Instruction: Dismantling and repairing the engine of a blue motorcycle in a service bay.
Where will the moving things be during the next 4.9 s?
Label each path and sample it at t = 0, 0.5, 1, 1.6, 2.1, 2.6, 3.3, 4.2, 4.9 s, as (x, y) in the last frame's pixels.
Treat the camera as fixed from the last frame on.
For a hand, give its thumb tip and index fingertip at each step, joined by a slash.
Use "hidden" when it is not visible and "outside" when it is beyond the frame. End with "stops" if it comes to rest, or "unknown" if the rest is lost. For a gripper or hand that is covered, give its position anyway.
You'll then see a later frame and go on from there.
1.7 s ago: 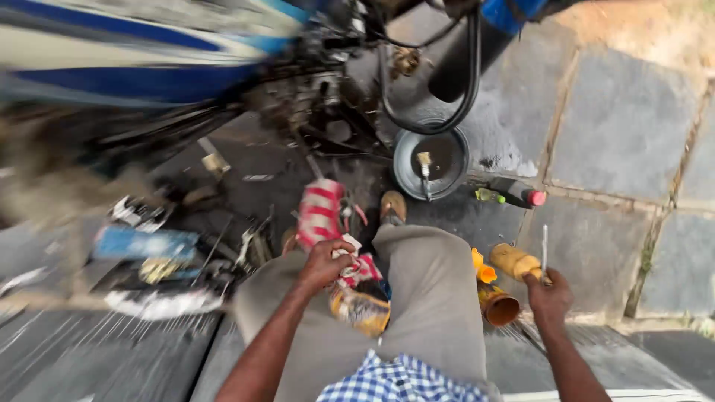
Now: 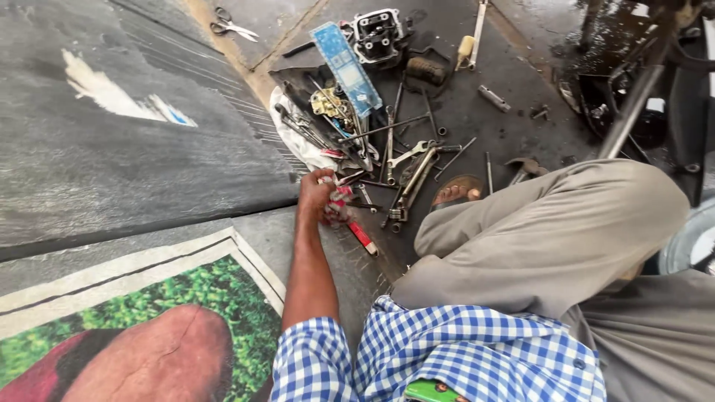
red and white striped rag: (338, 203) (312, 170) (280, 242) (542, 288) (497, 282) hidden hidden hidden hidden
left hand: (333, 186)/(332, 172) (293, 146)/(299, 133) (247, 263)/(264, 214) (458, 326)/(449, 258) (117, 390)/(121, 356) (204, 131)/(218, 129) (238, 114)/(239, 111) (224, 87)/(229, 98) (219, 85)/(224, 91)

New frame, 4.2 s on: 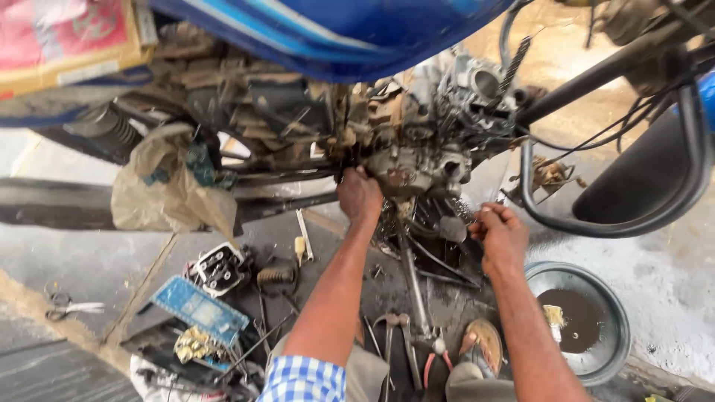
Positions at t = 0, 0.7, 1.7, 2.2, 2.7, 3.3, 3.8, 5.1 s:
left hand: (362, 168)/(360, 176) (362, 166)/(360, 170) (354, 169)/(356, 171) (356, 171)/(353, 171) (355, 175)/(342, 179) (351, 185)/(348, 183) (344, 183)/(343, 181) (302, 184)/(310, 183)
right hand: (486, 210)/(485, 206) (475, 172)/(466, 178) (472, 174)/(453, 182) (473, 175)/(452, 182) (470, 176)/(451, 188) (474, 169)/(461, 177) (473, 176)/(459, 187) (460, 186)/(451, 188)

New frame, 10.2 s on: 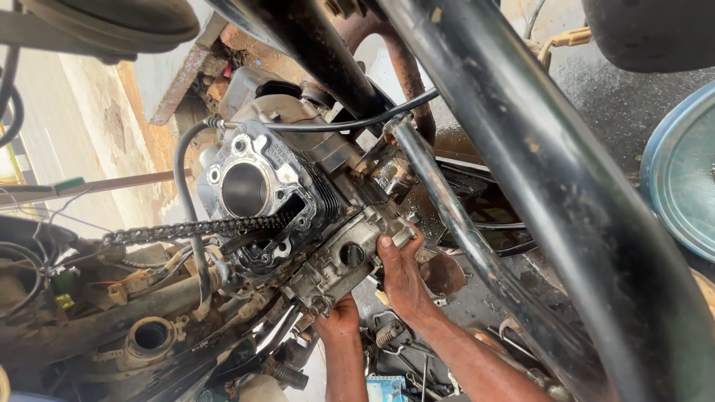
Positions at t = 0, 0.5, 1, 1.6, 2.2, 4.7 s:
grey metal engine side cover: (346, 260) (349, 253) (352, 258) (357, 254) (359, 252) (357, 276)
left hand: (307, 282)/(313, 271) (312, 278)/(317, 273) (312, 285)/(317, 273) (319, 282)/(323, 274) (323, 283)/(327, 277) unknown
right hand: (386, 239)/(393, 225) (401, 259)/(430, 225) (413, 218)/(404, 203) (435, 210)/(417, 212) (439, 212)/(428, 214) (446, 190)/(429, 200)

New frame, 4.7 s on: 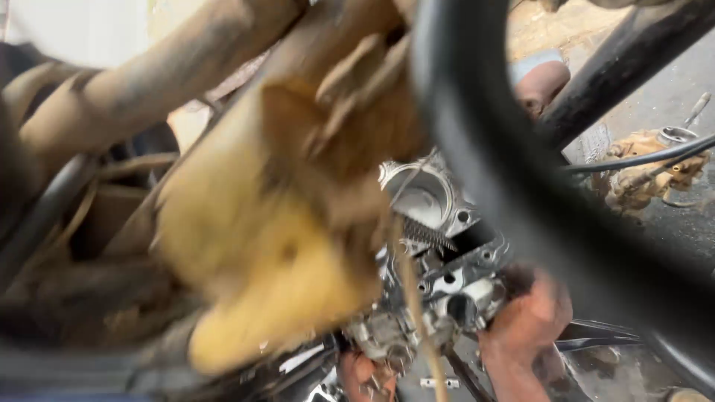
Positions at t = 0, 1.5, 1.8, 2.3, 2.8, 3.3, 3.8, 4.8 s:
grey metal engine side cover: (422, 322) (408, 303) (401, 310) (393, 308) (380, 308) (370, 317) (377, 302) (430, 286)
right hand: (550, 260)/(522, 265) (508, 258)/(483, 258) (482, 255)/(463, 259) (495, 258)/(468, 267) (481, 265)/(461, 270) (475, 278)/(459, 278) (469, 291)/(454, 287) (481, 275)/(481, 289)

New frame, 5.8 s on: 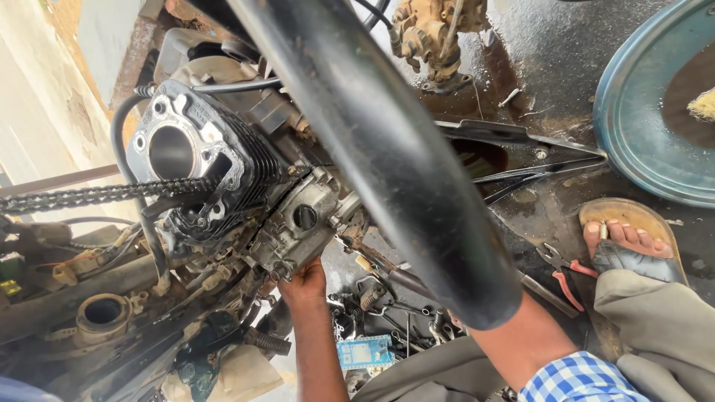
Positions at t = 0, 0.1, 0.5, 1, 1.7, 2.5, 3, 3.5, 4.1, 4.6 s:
grey metal engine side cover: (302, 226) (306, 226) (313, 220) (317, 216) (320, 216) (319, 223) (322, 219) (326, 218) (326, 218) (330, 205)
left hand: (278, 252)/(288, 240) (278, 254)/(289, 241) (283, 254)/(289, 248) (283, 254)/(290, 245) (289, 252)/(292, 245) (279, 256)/(283, 246) (284, 256)/(286, 246) (290, 258)/(290, 248) (291, 261)/(292, 254) (287, 254)/(287, 244)
right hand: (350, 155)/(345, 172) (349, 155)/(344, 172) (348, 155)/(335, 176) (358, 158)/(354, 187) (363, 156)/(359, 172) (361, 161)/(362, 176) (359, 165)/(358, 164) (361, 167)/(357, 157) (359, 157)/(359, 160) (394, 128)/(381, 137)

